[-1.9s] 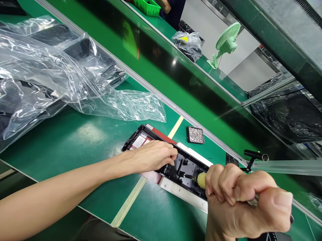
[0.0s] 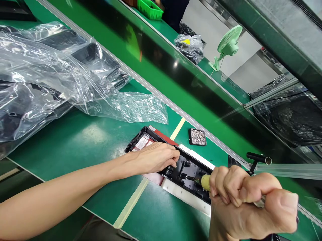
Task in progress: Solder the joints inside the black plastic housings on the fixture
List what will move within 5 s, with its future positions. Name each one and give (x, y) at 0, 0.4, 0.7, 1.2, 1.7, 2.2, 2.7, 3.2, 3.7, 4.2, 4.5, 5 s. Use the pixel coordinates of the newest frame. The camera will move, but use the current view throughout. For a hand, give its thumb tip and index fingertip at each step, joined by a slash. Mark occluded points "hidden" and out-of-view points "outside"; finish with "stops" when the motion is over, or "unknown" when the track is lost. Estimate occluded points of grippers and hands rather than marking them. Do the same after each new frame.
right hand: (275, 189)/(252, 206) (281, 189)/(251, 206) (283, 190)/(251, 206) (281, 186)/(250, 203) (284, 187)/(250, 203) (274, 184)/(248, 201) (275, 183)/(248, 201) (272, 183)/(246, 200) (273, 183)/(246, 201) (271, 183)/(247, 201) (269, 182)/(247, 201) (276, 182)/(246, 201)

